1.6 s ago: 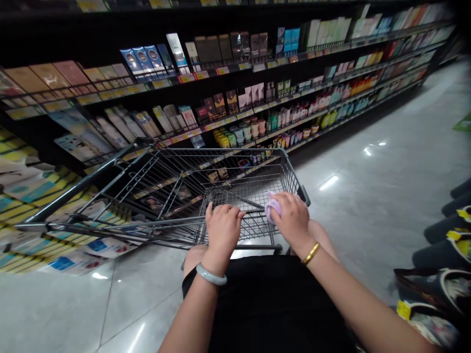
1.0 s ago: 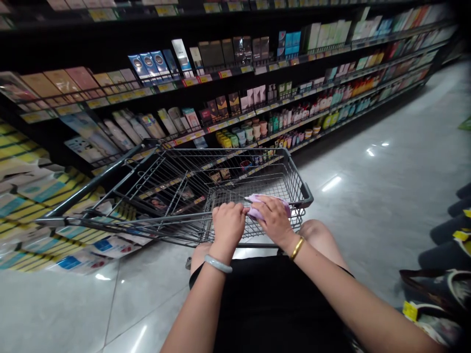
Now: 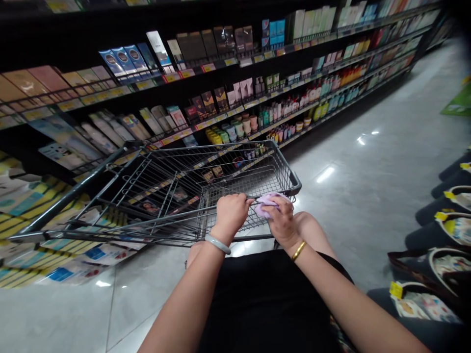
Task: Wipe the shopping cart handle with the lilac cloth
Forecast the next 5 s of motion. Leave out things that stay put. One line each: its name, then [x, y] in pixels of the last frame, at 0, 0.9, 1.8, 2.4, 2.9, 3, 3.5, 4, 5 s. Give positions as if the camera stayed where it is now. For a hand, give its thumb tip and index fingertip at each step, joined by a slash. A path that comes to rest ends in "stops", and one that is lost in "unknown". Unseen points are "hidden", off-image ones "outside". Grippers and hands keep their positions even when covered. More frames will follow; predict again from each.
lilac cloth: [268, 204] [236, 200] [232, 210] [240, 204] [228, 199] [218, 205] [218, 215] [224, 210] [223, 207]
grey wire shopping cart: [191, 196] [187, 200] [190, 204] [195, 202] [196, 202] [197, 202] [198, 204] [199, 203] [198, 200]
left hand: [252, 202]/[243, 206] [231, 203]/[228, 209] [214, 208]/[212, 214] [216, 209]/[210, 214] [211, 208]/[207, 217] [210, 209]/[208, 217] [209, 208]/[208, 216] [215, 206]/[213, 214] [206, 208]/[205, 214]
right hand: [271, 212]/[262, 209] [239, 203]/[238, 193] [229, 203]/[232, 200] [238, 195]/[242, 191] [229, 199]/[227, 192] [225, 204]/[219, 193] [227, 219]/[217, 212] [231, 215]/[220, 207] [232, 208]/[226, 198]

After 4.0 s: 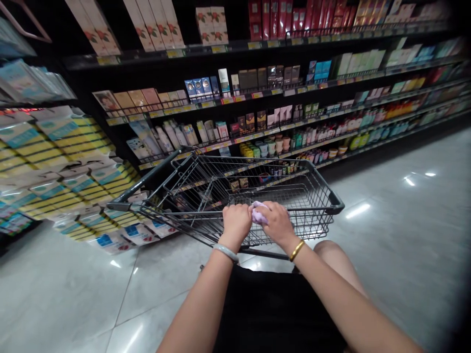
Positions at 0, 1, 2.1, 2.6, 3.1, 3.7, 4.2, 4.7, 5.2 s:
lilac cloth: [259, 213] [259, 210] [261, 210] [270, 206] [301, 205] [307, 203] [315, 200] [323, 201] [321, 207]
grey wire shopping cart: [238, 201] [237, 199] [237, 197] [233, 196] [237, 189] [251, 183] [256, 180] stops
left hand: [252, 207]/[247, 214] [244, 206]/[240, 213] [240, 212]/[238, 217] [261, 205]/[258, 211] [298, 197]/[291, 200] [303, 194]/[293, 198] [313, 191]/[303, 195] [326, 188]/[316, 191] [325, 188]/[315, 191]
right hand: [265, 219]/[256, 209] [267, 212]/[262, 202] [268, 211]/[264, 203] [278, 212]/[273, 201] [295, 205]/[298, 201] [304, 205]/[307, 198] [312, 203]/[316, 197] [320, 202]/[324, 198] [322, 206]/[326, 201]

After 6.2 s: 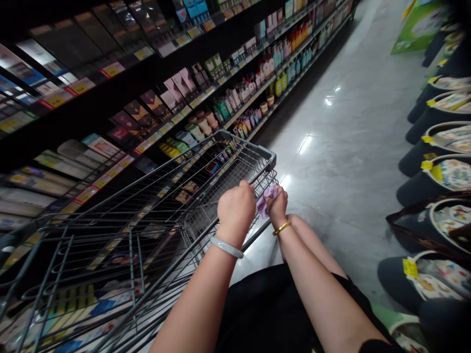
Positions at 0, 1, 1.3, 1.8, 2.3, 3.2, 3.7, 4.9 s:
lilac cloth: [266, 200] [247, 217] [243, 221] [242, 228] [233, 235] [230, 242] [230, 243] [205, 262]
grey wire shopping cart: [145, 236] [136, 248] [137, 249] [138, 251] [136, 257] [132, 260] [134, 256] [138, 258]
left hand: [252, 187]/[245, 193] [234, 207]/[226, 211] [230, 210]/[223, 214] [228, 211]/[220, 217] [218, 220]/[211, 227] [218, 219]/[212, 225] [217, 218]/[212, 225] [164, 278]/[162, 280]
right hand: [269, 194]/[272, 188] [250, 216]/[251, 209] [244, 224]/[243, 214] [246, 228]/[244, 217] [233, 237]/[231, 227] [229, 243]/[225, 232] [230, 245]/[223, 237] [218, 262]/[207, 255]

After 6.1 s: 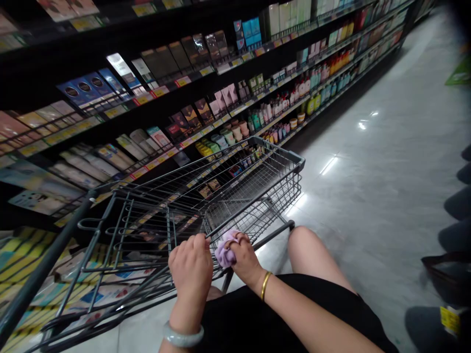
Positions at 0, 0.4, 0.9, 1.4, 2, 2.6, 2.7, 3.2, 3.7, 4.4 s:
lilac cloth: [227, 249] [223, 253] [214, 266] [204, 279] [209, 288] [184, 296] [187, 297] [169, 290] [168, 282] [215, 235]
grey wire shopping cart: [184, 223] [181, 225] [184, 227] [174, 240] [171, 245] [170, 242] [171, 243] [174, 241] [174, 244] [176, 244]
left hand: [206, 240]/[204, 240] [205, 243]/[205, 230] [168, 272]/[171, 255] [161, 280]/[168, 266] [163, 285]/[164, 269] [162, 286]/[161, 270] [163, 287]/[161, 270] [165, 289]/[161, 271] [168, 291]/[162, 272] [186, 287]/[171, 266]
right hand: [227, 254]/[220, 246] [225, 256]/[218, 250] [217, 270]/[205, 266] [207, 282]/[192, 281] [217, 282]/[198, 281] [192, 293]/[175, 294] [194, 287]/[177, 290] [181, 285]/[160, 279] [176, 283]/[163, 274] [213, 232]/[214, 226]

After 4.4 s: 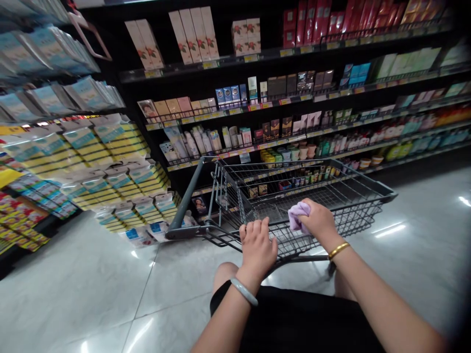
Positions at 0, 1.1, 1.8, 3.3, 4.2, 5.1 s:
lilac cloth: [298, 216] [293, 233] [278, 248] [298, 272] hidden [306, 257]
grey wire shopping cart: [276, 206] [284, 210] [284, 211] [297, 216] [286, 213] [286, 210]
left hand: [275, 237]/[269, 219] [277, 256]/[285, 234] [249, 247]/[255, 238] [285, 261]/[292, 251] [306, 249]/[309, 227] [303, 237]/[296, 234]
right hand: [299, 213]/[299, 209] [293, 237]/[291, 225] [278, 253]/[275, 236] [300, 270]/[294, 266] [300, 260]/[296, 248] [300, 254]/[302, 245]

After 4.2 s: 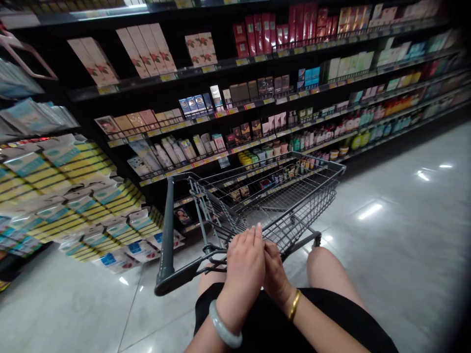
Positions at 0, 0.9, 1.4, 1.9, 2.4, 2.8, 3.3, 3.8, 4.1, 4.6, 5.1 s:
lilac cloth: hidden [266, 254] [267, 245] [269, 244] [271, 240] [272, 238] [276, 232] [275, 237] [269, 232] [268, 225] [244, 233]
grey wire shopping cart: [241, 216] [245, 212] [245, 206] [246, 205] [245, 205] [245, 204] [245, 205] [246, 206] [246, 205] [248, 210] [246, 211]
left hand: [259, 246]/[262, 226] [260, 236]/[255, 234] [260, 229]/[256, 234] [261, 228]/[256, 233] [260, 229]/[255, 234] [261, 229]/[255, 234] [260, 229]/[255, 234] [258, 230]/[256, 235] [255, 234]/[256, 235] [253, 238]/[256, 237] [193, 244]/[199, 246]
right hand: [259, 258]/[254, 247] [262, 252]/[262, 243] [266, 247]/[265, 237] [270, 245]/[269, 234] [276, 244]/[274, 232] [279, 243]/[277, 231] [281, 237]/[281, 226] [278, 241]/[275, 230] [276, 234]/[272, 224] [273, 230]/[264, 222] [251, 241]/[241, 233]

